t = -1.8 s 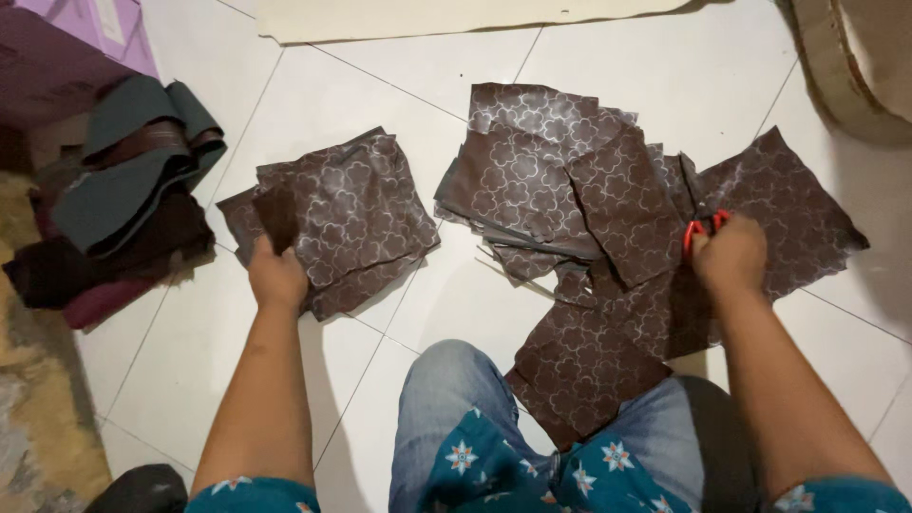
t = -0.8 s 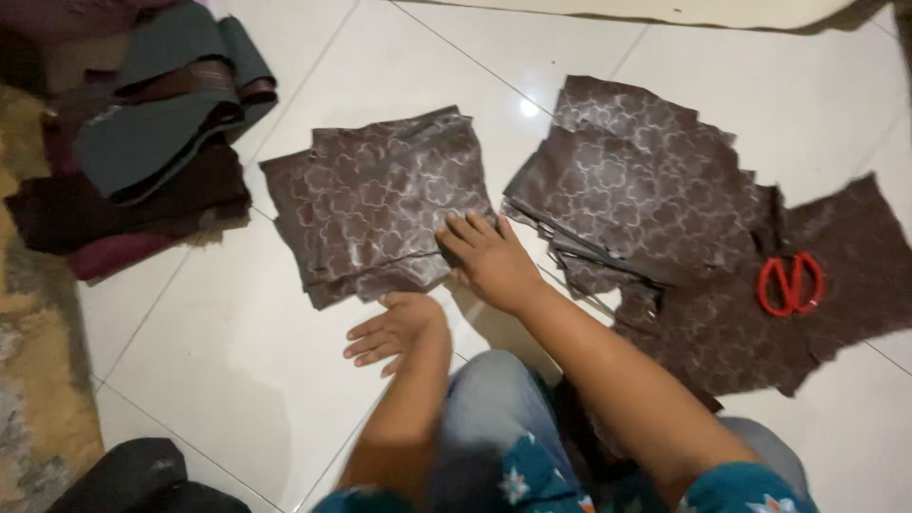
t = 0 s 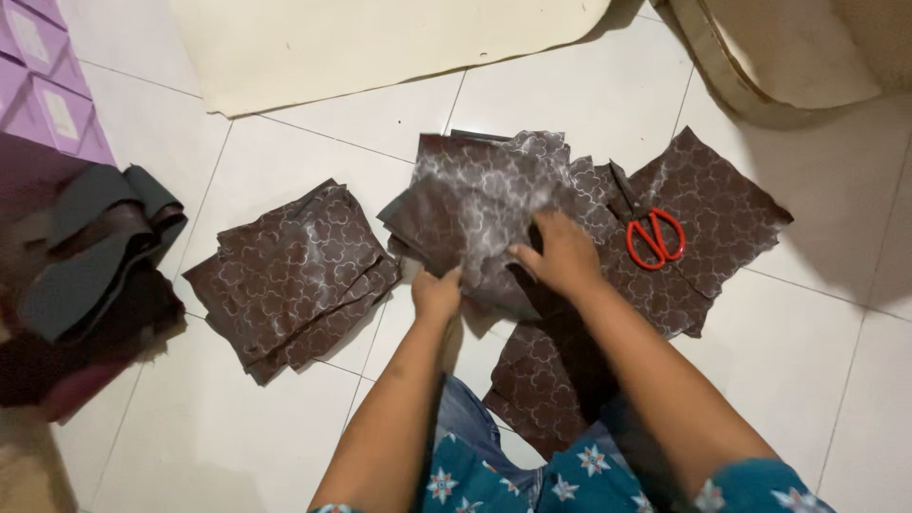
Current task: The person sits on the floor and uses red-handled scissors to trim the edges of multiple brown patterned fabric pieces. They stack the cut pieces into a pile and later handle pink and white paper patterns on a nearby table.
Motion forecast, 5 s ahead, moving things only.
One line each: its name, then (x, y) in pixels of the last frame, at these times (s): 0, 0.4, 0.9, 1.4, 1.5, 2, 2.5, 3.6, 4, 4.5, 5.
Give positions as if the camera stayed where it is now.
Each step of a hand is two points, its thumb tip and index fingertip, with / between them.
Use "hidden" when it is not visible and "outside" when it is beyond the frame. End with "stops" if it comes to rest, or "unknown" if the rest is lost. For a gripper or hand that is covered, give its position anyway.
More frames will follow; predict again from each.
stack of brown patterned fabric pieces: (467, 242) (458, 287) (489, 301) (429, 376) (422, 378) (394, 361) (288, 277) stops
brown patterned fabric piece: hidden (474, 243) (474, 243) (474, 243) (474, 243) (474, 243) (474, 243) (474, 243) (474, 243) (472, 266) (457, 265)
left hand: (460, 265)/(450, 257) (448, 303)/(448, 295) (451, 315)/(452, 310) (402, 412)/(403, 381) (399, 417)/(404, 391) (383, 397)/(383, 375) (323, 305)/(332, 294) (445, 368)/(426, 357) stops
right hand: (507, 256)/(530, 219) (484, 292)/(506, 257) (518, 310)/(514, 276) (466, 392)/(456, 356) (455, 397)/(450, 364) (459, 387)/(466, 326) (522, 379)/(528, 354) (531, 402)/(519, 374) (522, 397)/(516, 381) (514, 294)/(532, 278) (468, 242)/(470, 231)

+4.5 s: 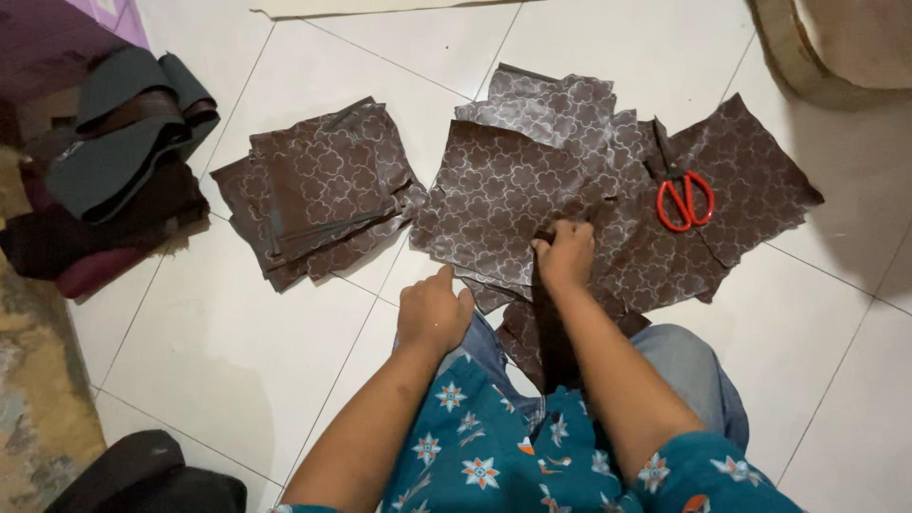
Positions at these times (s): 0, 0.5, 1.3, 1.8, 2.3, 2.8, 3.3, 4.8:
brown patterned fabric piece: (502, 202) (486, 193) (320, 178) (320, 178) (320, 178) hidden hidden hidden
brown patterned fabric piece: hidden hidden (505, 202) (502, 196) (542, 134) (303, 150) (311, 179) (311, 179)
brown patterned fabric piece: hidden hidden hidden hidden (503, 234) (503, 234) (499, 225) (499, 211)
right hand: (535, 239)/(556, 226) (507, 170)/(509, 161) (361, 233)/(368, 243) (537, 194)/(558, 162) (593, 126)/(596, 109) (371, 137)/(384, 123) (532, 221)/(556, 195) (546, 187)/(549, 162)

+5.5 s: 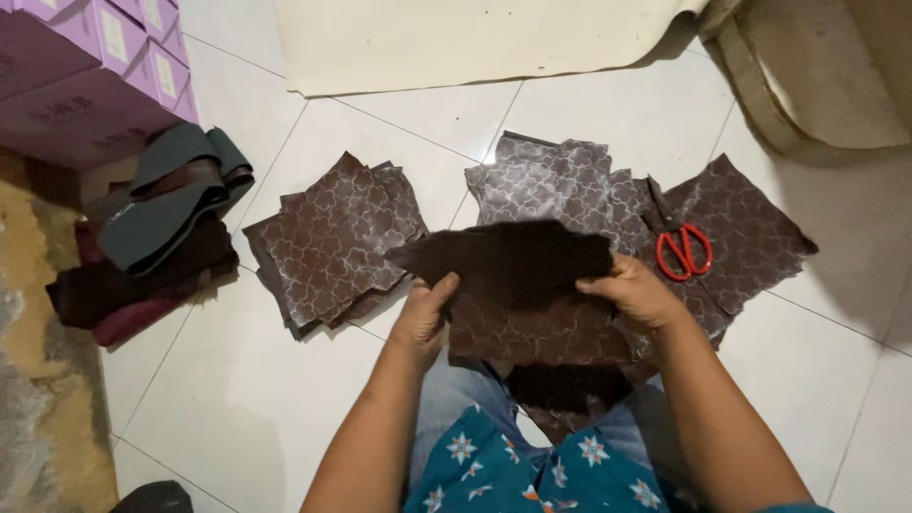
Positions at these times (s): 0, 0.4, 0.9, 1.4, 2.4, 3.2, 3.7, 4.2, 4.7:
brown patterned fabric piece: (520, 292) (483, 344) (440, 391) (350, 289) (332, 247) (332, 247) (332, 247) (332, 247) hidden
stack of brown patterned fabric pieces: (542, 192) (542, 192) (542, 192) (542, 192) (538, 210) (465, 317) (464, 406) (424, 325) (334, 247)
left hand: (455, 279)/(455, 262) (419, 337)/(431, 320) (395, 405)/(385, 367) (307, 312)/(295, 295) (478, 345)/(459, 324) (403, 350)/(411, 312) (406, 438)/(401, 388) (386, 354)/(379, 324) (294, 296)/(256, 291)
right hand: (579, 282)/(569, 263) (547, 303)/(543, 293) (479, 327)/(484, 313) (433, 290)/(442, 263) (577, 230)/(618, 220) (557, 356)/(541, 306) (505, 361)/(489, 337) (488, 321)/(484, 284) (450, 279)/(466, 243)

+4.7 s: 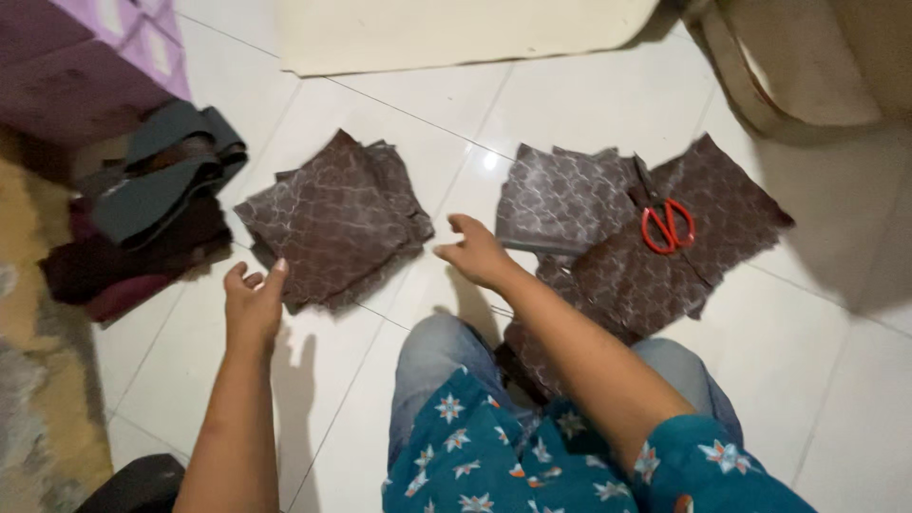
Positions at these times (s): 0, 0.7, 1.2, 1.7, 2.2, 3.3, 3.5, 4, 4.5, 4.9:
brown patterned fabric piece: (641, 282) (655, 283) (550, 213) (554, 201) hidden hidden hidden hidden hidden hidden
stack of brown patterned fabric pieces: (559, 197) (559, 197) (559, 197) (558, 200) (530, 206) (553, 208) (559, 216) (582, 301) (430, 349) (420, 331)
left hand: (288, 267)/(250, 264) (467, 320)/(436, 301) (468, 319)/(438, 301) (469, 319)/(440, 299) (469, 320)/(440, 299) (486, 312)/(467, 291) (500, 287)/(518, 285) (382, 348)/(396, 336) (345, 352)/(374, 346) (384, 388)/(385, 354)
right hand: (442, 253)/(457, 219) (583, 281)/(588, 251) (582, 182)/(593, 172) (568, 232)/(612, 222) (553, 227)/(572, 212) (578, 218)/(580, 203) (581, 236)/(571, 225) (590, 297)/(587, 278) (479, 341)/(475, 326) (482, 337)/(475, 287)

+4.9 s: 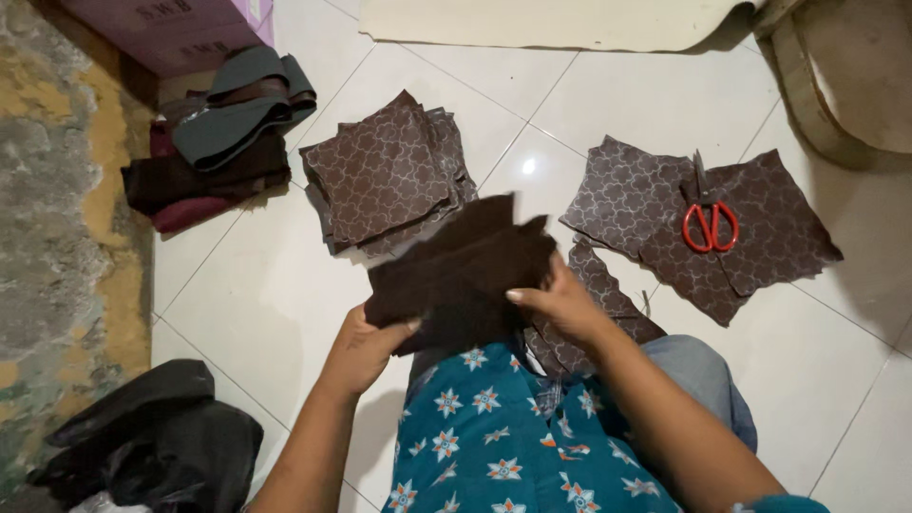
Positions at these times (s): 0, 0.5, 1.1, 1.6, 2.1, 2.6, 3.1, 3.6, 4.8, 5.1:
red-handled scissors: (707, 209) (707, 209) (707, 209) (707, 209) (707, 209) (706, 216) (602, 202) stops
stack of brown patterned fabric pieces: (459, 278) (423, 228) (380, 173) stops
brown patterned fabric piece: (624, 197) (624, 197) (624, 197) (631, 196) (540, 258) (549, 260) (555, 276) (551, 277) (547, 279) (474, 343)
brown patterned fabric piece: (770, 221) (770, 221) (770, 221) (770, 221) (770, 221) (770, 221) (770, 221) (759, 230) (734, 184) (506, 294)
left hand: (415, 327)/(420, 299) (390, 254)/(381, 227) (403, 225)/(377, 213) (503, 287)/(479, 257) (502, 250)/(504, 255) (513, 273)/(519, 257) (517, 280)/(525, 269) (514, 279)/(522, 267) (510, 276)/(519, 259) (449, 284)/(461, 274)
right hand: (514, 298)/(513, 254) (511, 263)/(514, 239) (621, 264)/(631, 237) (609, 250)/(612, 246) (556, 313)/(549, 296) (693, 249)/(708, 240) (596, 238)/(607, 234) (715, 278)/(720, 269) (676, 265)/(679, 245) (542, 346)/(527, 325)

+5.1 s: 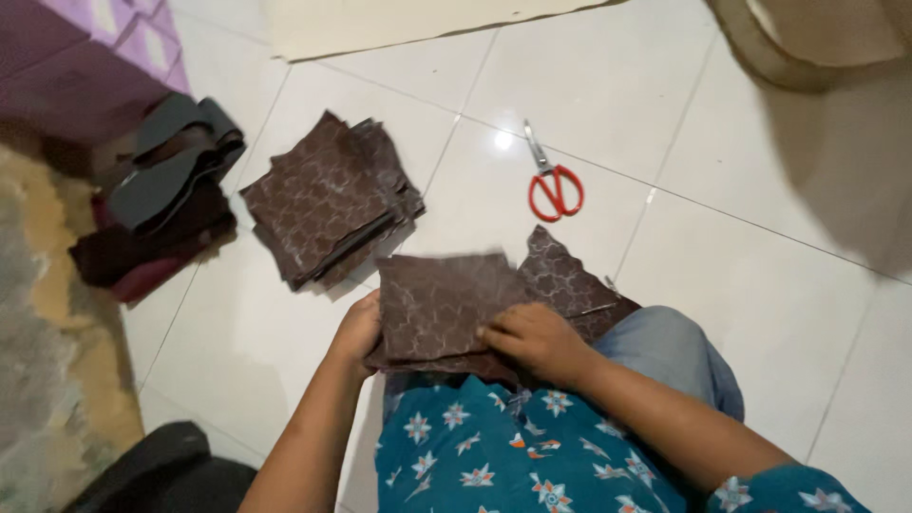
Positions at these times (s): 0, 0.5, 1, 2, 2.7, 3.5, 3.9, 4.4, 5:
red-handled scissors: (549, 177) (549, 177) (549, 177) (549, 177) (549, 177) (549, 177) (549, 177) (551, 176) outside
brown patterned fabric piece: (449, 305) (416, 303) (324, 194) (323, 194) (323, 194) hidden hidden hidden hidden
brown patterned fabric piece: (570, 289) (570, 289) (547, 306) (543, 181) (441, 273) (332, 214) (339, 198) (339, 198) hidden
left hand: (402, 299)/(416, 285) (393, 297)/(383, 272) (289, 235)/(260, 228) (446, 283)/(438, 259) (399, 293)/(403, 274) (289, 229)/(271, 224) (352, 253)/(308, 218) (342, 248)/(299, 221) outside
right hand: (501, 347)/(480, 330) (476, 367)/(452, 338) (564, 298)/(592, 263) (560, 194)/(557, 181) (522, 254)/(510, 241) (400, 201)/(404, 181) (454, 202)/(469, 185) (547, 196)/(564, 176) outside

